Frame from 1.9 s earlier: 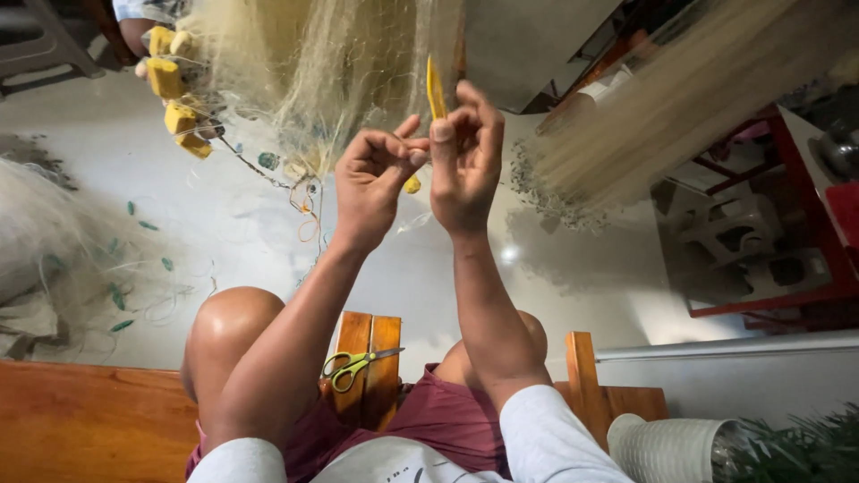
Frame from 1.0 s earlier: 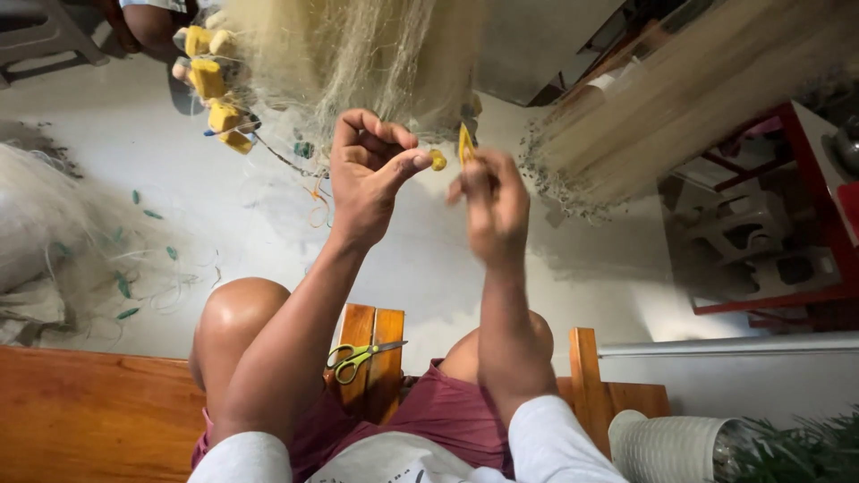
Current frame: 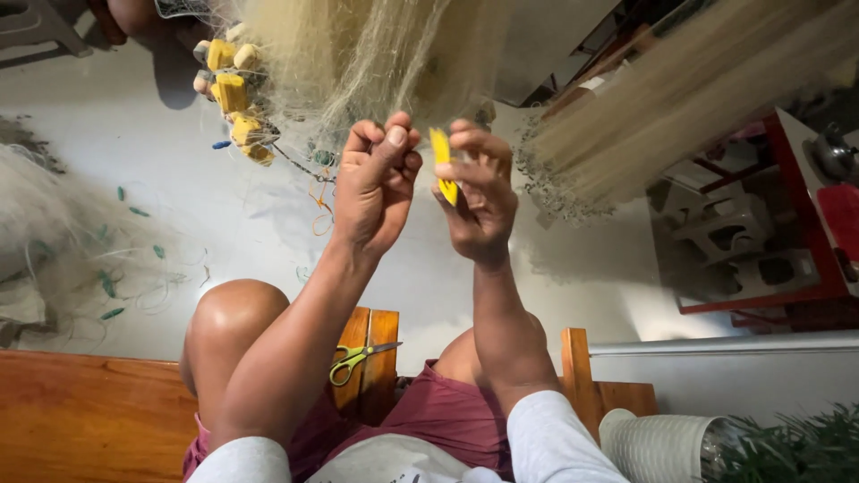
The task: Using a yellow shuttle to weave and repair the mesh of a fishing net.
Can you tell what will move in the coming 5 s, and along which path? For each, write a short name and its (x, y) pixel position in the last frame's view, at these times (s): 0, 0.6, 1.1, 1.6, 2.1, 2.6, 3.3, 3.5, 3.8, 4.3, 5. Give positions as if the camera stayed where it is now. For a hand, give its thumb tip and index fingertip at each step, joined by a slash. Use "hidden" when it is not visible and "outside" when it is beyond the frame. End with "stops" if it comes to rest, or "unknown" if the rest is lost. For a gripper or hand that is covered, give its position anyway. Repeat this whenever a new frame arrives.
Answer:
yellow netting shuttle: (443, 166) (447, 160) (436, 210) (492, 208) (458, 220) (466, 123) (458, 139) (586, 168) (526, 253) (532, 240) (497, 252)
pale fishing net with yellow floats: (360, 74) (340, 87) (340, 91) (340, 92) (329, 81) (313, 77) (309, 75) (322, 75) (339, 77) (365, 75) (380, 79)
left hand: (397, 135)/(380, 137) (382, 160)/(363, 153) (383, 164)/(368, 155) (373, 155)/(371, 155) (412, 170)/(374, 156) (368, 126)/(345, 138) (398, 114)/(383, 128) (387, 105)/(372, 118) (407, 111)/(371, 120) (435, 125)/(415, 114) (395, 134)/(401, 137)
right hand: (441, 186)/(443, 172) (424, 169)/(431, 146) (409, 206)/(403, 201) (464, 198)/(449, 195) (437, 232)/(417, 207) (428, 129)/(418, 124) (458, 138)/(458, 124) (611, 196)/(621, 168) (530, 265)/(533, 245) (545, 245)/(549, 228) (484, 255)/(492, 232)

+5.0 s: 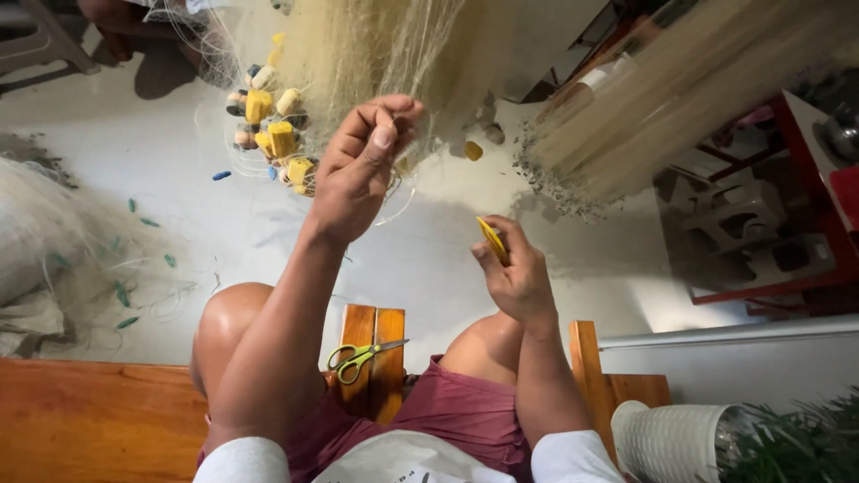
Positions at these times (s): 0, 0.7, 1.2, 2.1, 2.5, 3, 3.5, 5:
yellow netting shuttle: (494, 241) (521, 151) (571, 132) (541, 145) (559, 139) (579, 164) (592, 184) (574, 201)
pale fishing net with yellow floats: (369, 74) (366, 76) (343, 78) (326, 87) (329, 88) (329, 84) (338, 66) (387, 69)
short green string: hidden (426, 238) (431, 213) (398, 211) (447, 151) (488, 245) (502, 218) (511, 220)
left hand: (386, 127)/(393, 130) (451, 113)/(446, 120) (454, 117)/(408, 110) (479, 199)/(469, 168) (538, 174)/(503, 127) (532, 198)/(538, 197) (512, 161)/(523, 158) (518, 108)/(523, 103)
right hand: (481, 246)/(489, 222) (532, 115)/(482, 98) (541, 106)/(542, 116) (505, 124)/(514, 134) (515, 134)/(536, 156) (560, 133)/(548, 141) (582, 147)/(576, 153) (567, 175)/(562, 186)

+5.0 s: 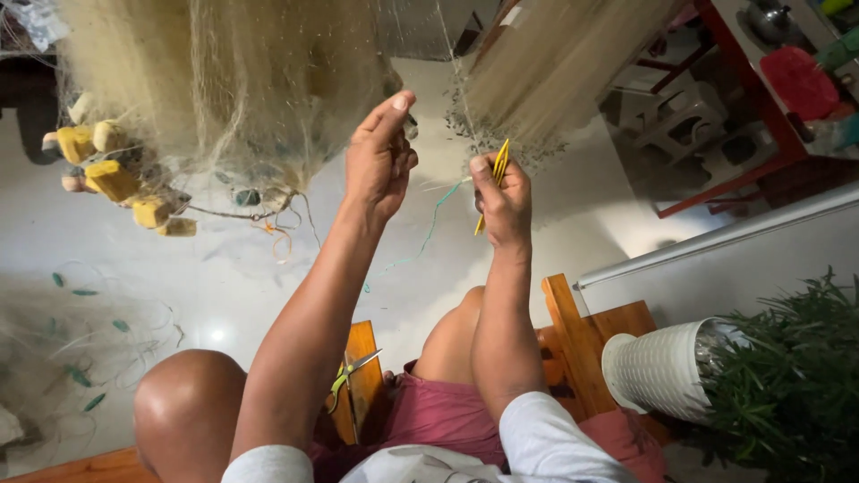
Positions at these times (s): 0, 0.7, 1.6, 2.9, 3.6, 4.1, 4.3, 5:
yellow netting shuttle: (493, 185) (473, 194) (459, 204) (448, 210) (439, 211) (439, 212) (443, 206) (454, 306)
pale fishing net with yellow floats: (235, 94) (233, 106) (227, 106) (201, 111) (209, 118) (225, 130) (225, 135) (198, 135)
short green string: (434, 221) (414, 233) (407, 243) (401, 251) (396, 258) (395, 259) (399, 257) hidden
left hand: (401, 102)/(408, 92) (347, 159)/(337, 137) (331, 148)/(309, 150) (323, 159)/(324, 148) (294, 189)/(301, 170) (352, 201)/(310, 174) (340, 193)/(310, 174) (288, 204)/(272, 173)
right hand: (477, 160)/(477, 171) (453, 172)/(454, 189) (435, 188)/(437, 203) (423, 194)/(427, 209) (413, 203)/(417, 221) (414, 204)/(416, 220) (419, 201)/(418, 209) (421, 308)/(419, 286)

